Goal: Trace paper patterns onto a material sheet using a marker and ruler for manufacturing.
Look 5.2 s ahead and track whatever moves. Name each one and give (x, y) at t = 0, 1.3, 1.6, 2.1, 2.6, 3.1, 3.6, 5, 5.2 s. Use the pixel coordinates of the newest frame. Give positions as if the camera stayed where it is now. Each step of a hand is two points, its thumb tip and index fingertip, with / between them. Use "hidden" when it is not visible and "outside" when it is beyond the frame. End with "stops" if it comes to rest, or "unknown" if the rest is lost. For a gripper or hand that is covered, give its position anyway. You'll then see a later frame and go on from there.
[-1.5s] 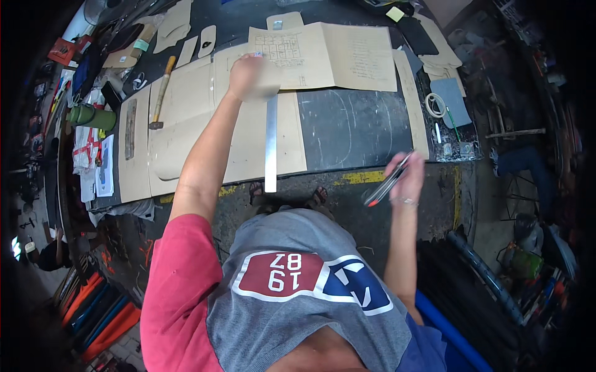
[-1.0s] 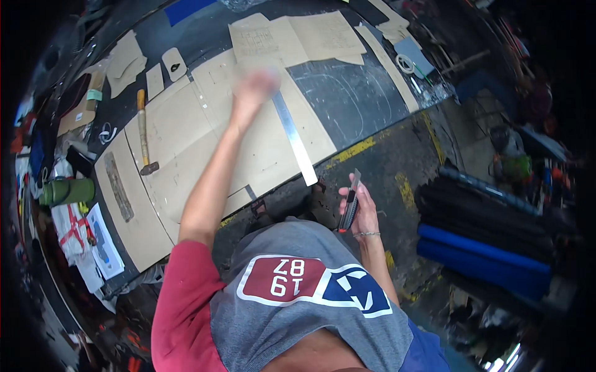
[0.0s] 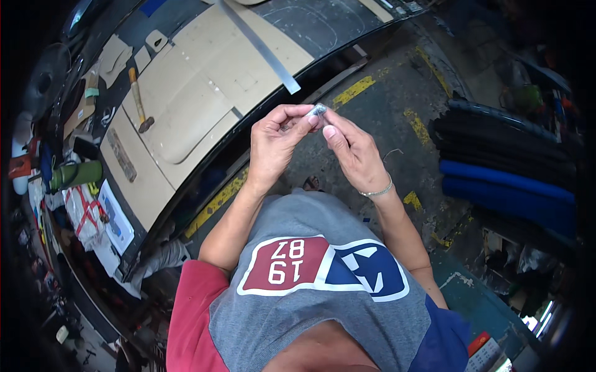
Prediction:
black and red utility knife: hidden (280, 143) (285, 140) (276, 143) (280, 147) (279, 151) (310, 147) (321, 151) (321, 149)
small white eraser in blue sleeve: (318, 111) (276, 132) (273, 134) (270, 133) (272, 134) (272, 136) (281, 139) (293, 141) (292, 142)
left hand: (314, 120)/(315, 109) (269, 132)/(277, 128) (278, 144)/(278, 129) (268, 142)/(272, 126) (269, 141)/(275, 135) (262, 133)/(271, 135) (280, 145)/(279, 143) (287, 139)/(293, 136) (294, 151)/(295, 137)
right hand: (330, 128)/(328, 107) (285, 151)/(285, 126) (286, 149)/(288, 128) (279, 149)/(279, 122) (281, 150)/(278, 129) (282, 155)/(279, 132) (289, 147)/(294, 131) (298, 147)/(301, 143) (301, 147)/(304, 145)

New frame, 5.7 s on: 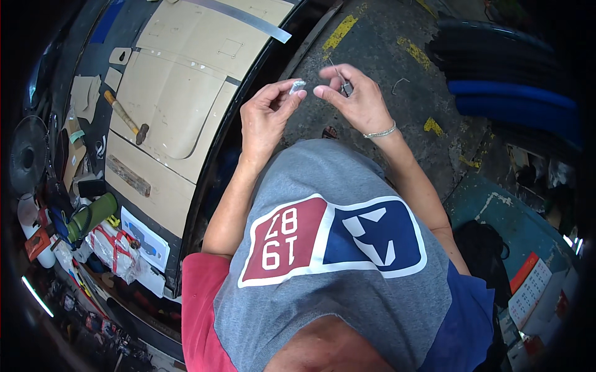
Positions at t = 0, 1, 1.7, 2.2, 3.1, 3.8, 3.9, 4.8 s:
black and red utility knife: (344, 84) hidden hidden hidden hidden (339, 106) (343, 100) (362, 77)
small white eraser in blue sleeve: (297, 87) (301, 83) (300, 81) (299, 83) (301, 92) (303, 98) (310, 97) (330, 89)
left hand: (305, 94)/(299, 83) (304, 92)/(300, 80) (303, 90)/(300, 79) (302, 93)/(298, 81) (303, 98)/(303, 90) (306, 101)/(306, 98) (310, 101)/(309, 97) (331, 94)/(329, 89)
right hand: (322, 88)/(331, 75) (316, 92)/(313, 94) (315, 91)/(310, 89) (315, 94)/(309, 91) (316, 102)/(309, 96) (318, 110)/(317, 97) (320, 105)/(323, 89) (342, 85)/(341, 75)

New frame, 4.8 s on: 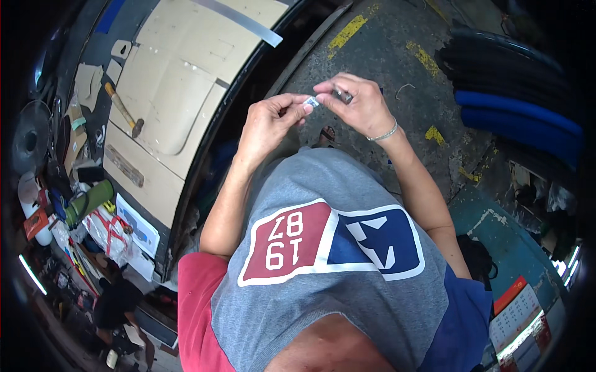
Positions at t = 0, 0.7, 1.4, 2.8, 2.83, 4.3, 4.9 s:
black and red utility knife: (342, 94) (304, 39) outside outside outside outside hidden
small white eraser in blue sleeve: (311, 102) (270, 59) (271, 2) (352, 12) (350, 14) outside outside
left hand: (312, 108)/(312, 101) (272, 62)/(273, 57) (265, 1)/(269, 4) outside outside outside outside
right hand: (323, 99)/(324, 88) (299, 45)/(308, 37) outside (352, 11)/(350, 12) (350, 13)/(348, 13) outside outside

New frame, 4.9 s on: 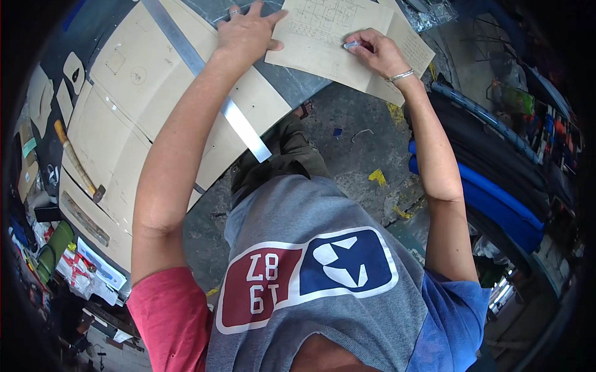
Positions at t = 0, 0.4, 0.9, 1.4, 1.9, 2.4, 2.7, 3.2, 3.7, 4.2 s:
small white eraser in blue sleeve: (351, 45) (344, 44) (343, 43) (335, 41) (346, 45) (334, 40) (339, 43) (325, 36) (320, 35) (325, 36)
right hand: (356, 46)/(352, 40) (348, 45)/(344, 38) (349, 45)/(344, 38) (343, 43)/(337, 37) (346, 44)/(341, 38) (337, 41)/(333, 35) (337, 43)/(334, 36) (328, 38)/(325, 31) (322, 37)/(320, 29) (322, 36)/(319, 29)

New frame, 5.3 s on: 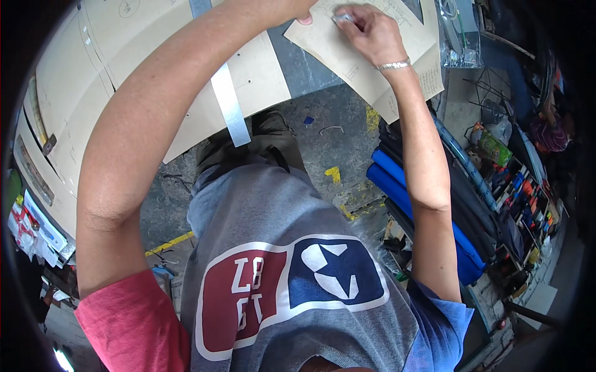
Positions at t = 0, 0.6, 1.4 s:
small white eraser in blue sleeve: (342, 19) (327, 4) (337, 15)
right hand: (349, 19)/(349, 16) (339, 9)/(338, 4) (344, 20)/(343, 12)

